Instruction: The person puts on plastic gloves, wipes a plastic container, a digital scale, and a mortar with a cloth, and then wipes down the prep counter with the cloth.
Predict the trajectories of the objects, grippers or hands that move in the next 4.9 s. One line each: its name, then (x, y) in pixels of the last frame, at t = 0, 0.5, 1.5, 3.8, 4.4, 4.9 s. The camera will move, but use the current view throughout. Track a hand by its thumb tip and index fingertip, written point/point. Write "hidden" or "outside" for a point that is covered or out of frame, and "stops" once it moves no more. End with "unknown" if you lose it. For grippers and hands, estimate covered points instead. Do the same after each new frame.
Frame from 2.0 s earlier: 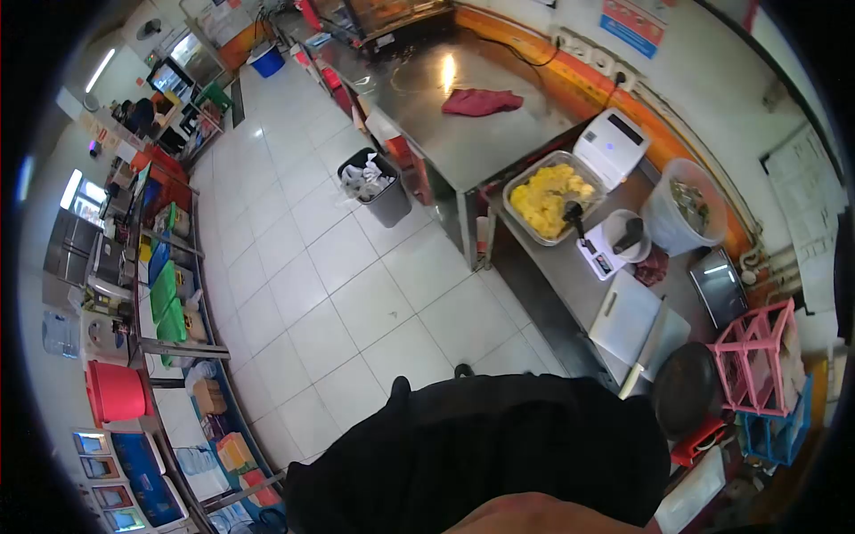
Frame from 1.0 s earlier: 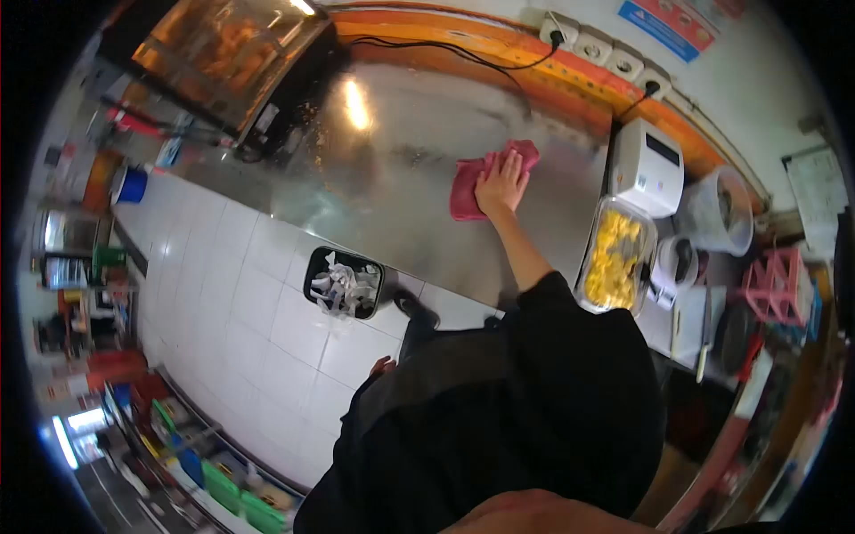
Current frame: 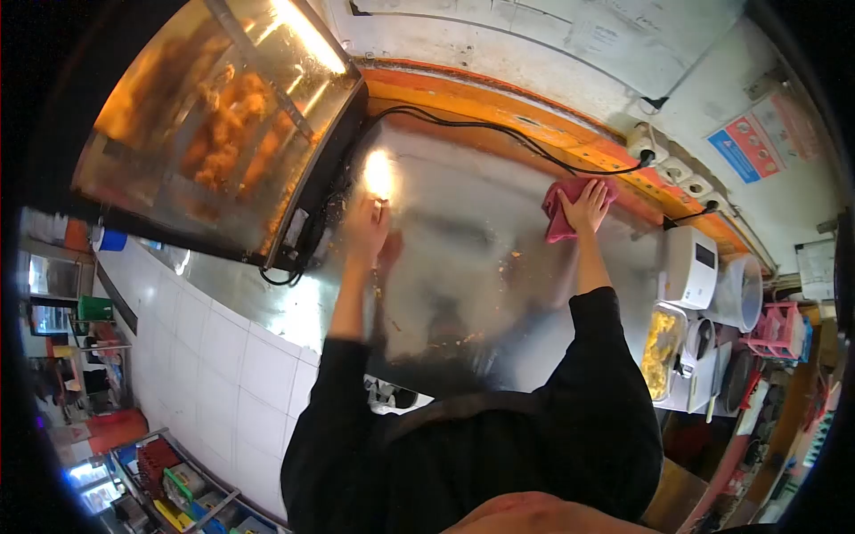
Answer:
red cleaning cloth: (573, 207) (567, 195) (394, 124) hidden (396, 135) (387, 163)
black power cord: (448, 123) (457, 122) (426, 60) hidden (401, 95) (386, 80)
left hand: (383, 206)/(380, 197) (433, 114)/(431, 108) (354, 48)/(410, 47) unknown
right hand: (559, 193)/(598, 180) (565, 178)/(599, 180) (370, 116)/(366, 98) unknown

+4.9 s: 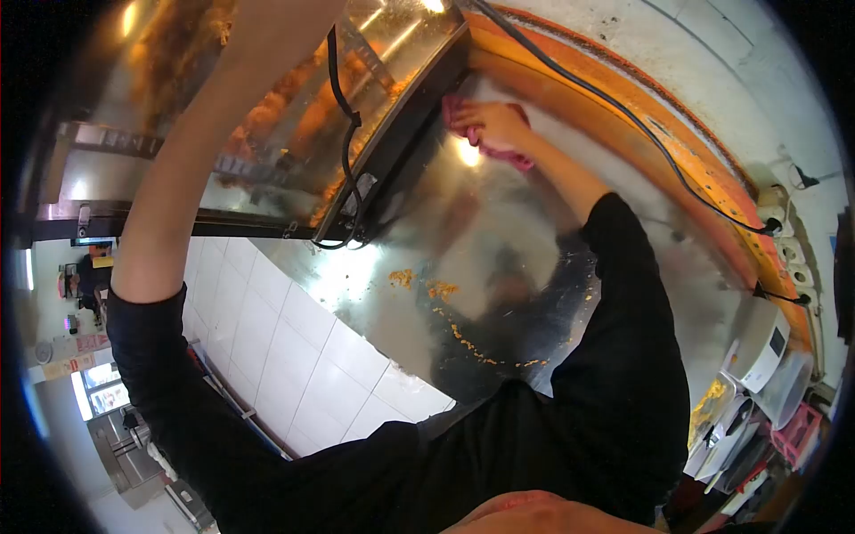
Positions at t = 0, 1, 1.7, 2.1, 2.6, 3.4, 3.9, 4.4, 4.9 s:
red cleaning cloth: (486, 133) (490, 131) (464, 143) (457, 156) (499, 226) (489, 128) (439, 244) (574, 241) (659, 284)
black power cord: (514, 33) (504, 34) (465, 35) (477, 15) (514, 2) (521, 51) (525, 45) (553, 98) (553, 98)
left hand: outside outside (366, 6)/outside outside outside (451, 9)/outside (481, 46)/(489, 10) (479, 124)/(484, 90) (361, 356)/(357, 342)
right hand: (475, 131)/(456, 121) (474, 118)/(455, 111) (436, 122)/(437, 106) (430, 159)/(418, 152) (492, 207)/(465, 199) (465, 110)/(458, 95) (411, 251)/(392, 240) (597, 241)/(580, 210) (672, 260)/(682, 239)

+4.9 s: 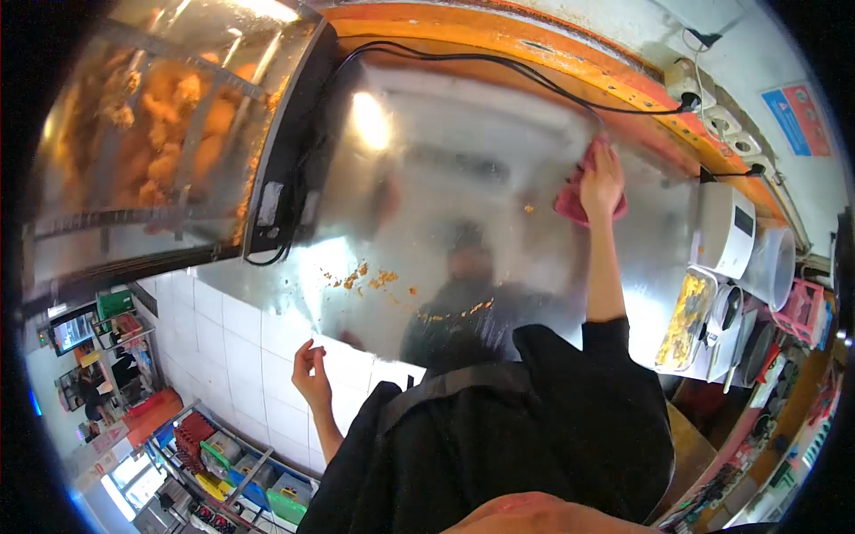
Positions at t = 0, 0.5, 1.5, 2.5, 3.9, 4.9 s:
red cleaning cloth: (585, 194) (467, 227) (353, 389) (543, 285) (476, 354) (600, 311)
left hand: (315, 348)/(308, 337) (329, 412)/(318, 399) (356, 477)/(344, 469) (373, 454)/(362, 443) (377, 445)/(368, 431) (372, 424)/(362, 409)
right hand: (591, 167)/(594, 143) (454, 221)/(432, 207) (351, 375)/(330, 374) (542, 277)/(546, 253) (469, 357)/(465, 337) (595, 305)/(637, 304)

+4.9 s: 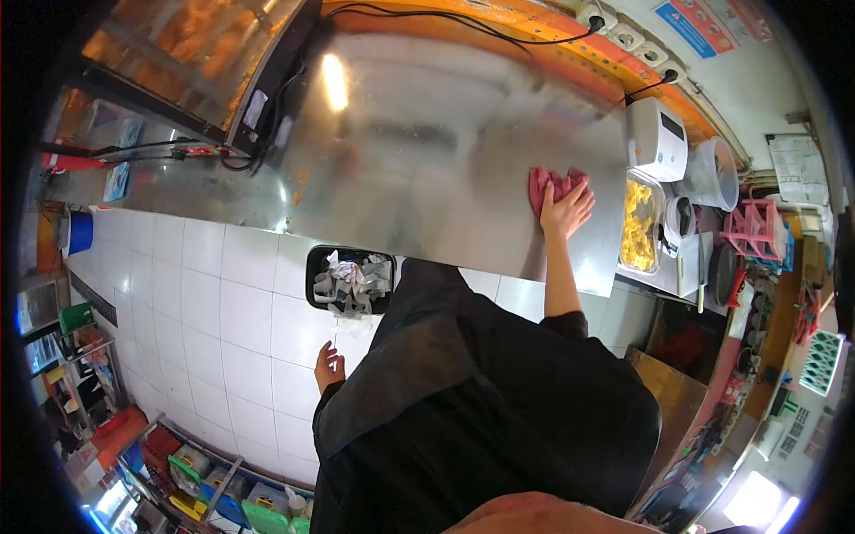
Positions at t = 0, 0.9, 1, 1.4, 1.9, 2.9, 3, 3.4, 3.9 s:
red cleaning cloth: (554, 192) (580, 78) (562, 76) (445, 161) (360, 279) (559, 87) (547, 82) (340, 223) (554, 248)
left hand: (340, 358)/(328, 342) (345, 340)/(336, 327) (339, 340)/(332, 325) (329, 365)/(319, 351) (305, 359)/(297, 344) (324, 300)/(317, 284) (321, 307)/(314, 291) (306, 308)/(299, 291) (311, 355)/(303, 341)
right hand: (548, 185)/(587, 182) (579, 70)/(582, 58) (566, 70)/(560, 54) (451, 163)/(431, 152) (372, 272)/(350, 266) (558, 81)/(570, 70) (545, 78)/(548, 64) (350, 239)/(336, 225) (555, 250)/(562, 228)

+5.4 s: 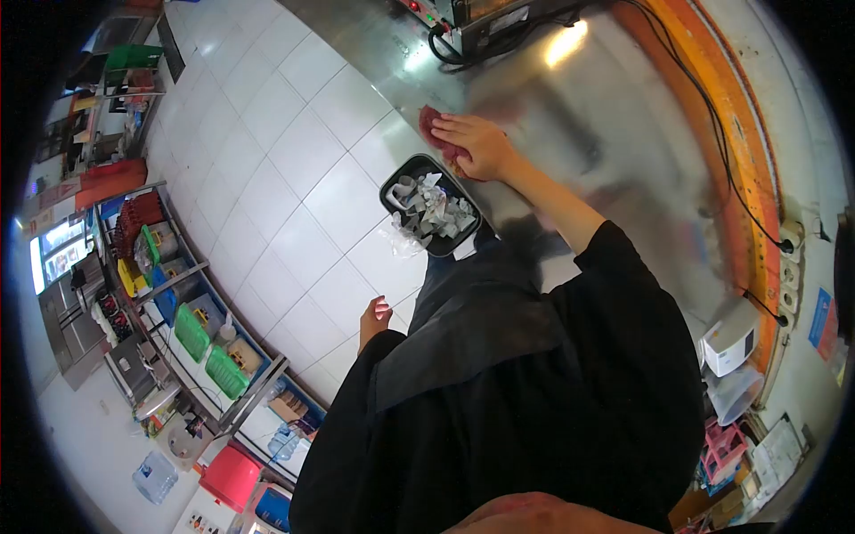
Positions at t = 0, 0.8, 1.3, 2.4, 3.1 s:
red cleaning cloth: (442, 136) (492, 137) (418, 107) (426, 161) (419, 157)
crumpled clear plastic waste: (399, 238) (399, 238) (399, 238) (405, 226) (419, 186)
left hand: (389, 312)/(382, 298) (375, 320)/(368, 309) (372, 325)/(366, 315) (402, 235)/(403, 245) (432, 202)/(430, 201)
right hand: (458, 150)/(439, 131) (492, 142)/(499, 106) (426, 103)/(402, 90) (435, 168)/(421, 153) (431, 157)/(415, 142)

